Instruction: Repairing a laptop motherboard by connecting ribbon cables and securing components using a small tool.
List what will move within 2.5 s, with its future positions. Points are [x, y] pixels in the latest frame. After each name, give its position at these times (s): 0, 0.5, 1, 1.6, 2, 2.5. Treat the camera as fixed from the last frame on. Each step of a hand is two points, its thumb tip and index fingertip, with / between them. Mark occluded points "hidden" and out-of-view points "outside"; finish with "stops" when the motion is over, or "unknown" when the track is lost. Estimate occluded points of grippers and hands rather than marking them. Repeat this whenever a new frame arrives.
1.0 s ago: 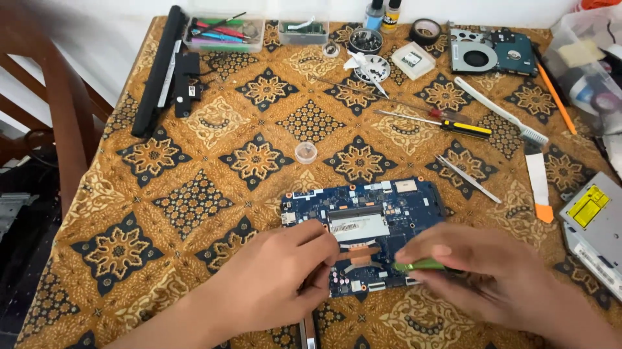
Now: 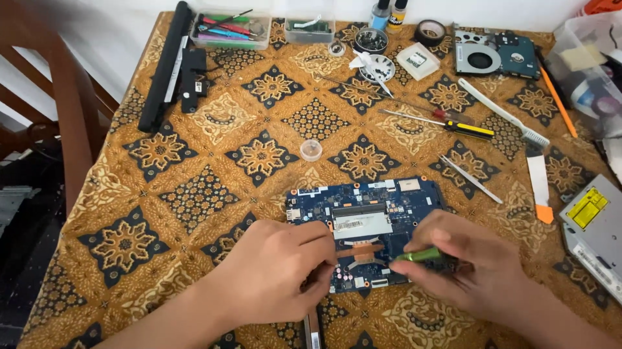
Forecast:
right hand: [399, 275]/[441, 225] [420, 274]/[410, 250] [414, 278]/[433, 227] [404, 275]/[439, 221] [405, 274]/[396, 237] [423, 264]/[396, 256]

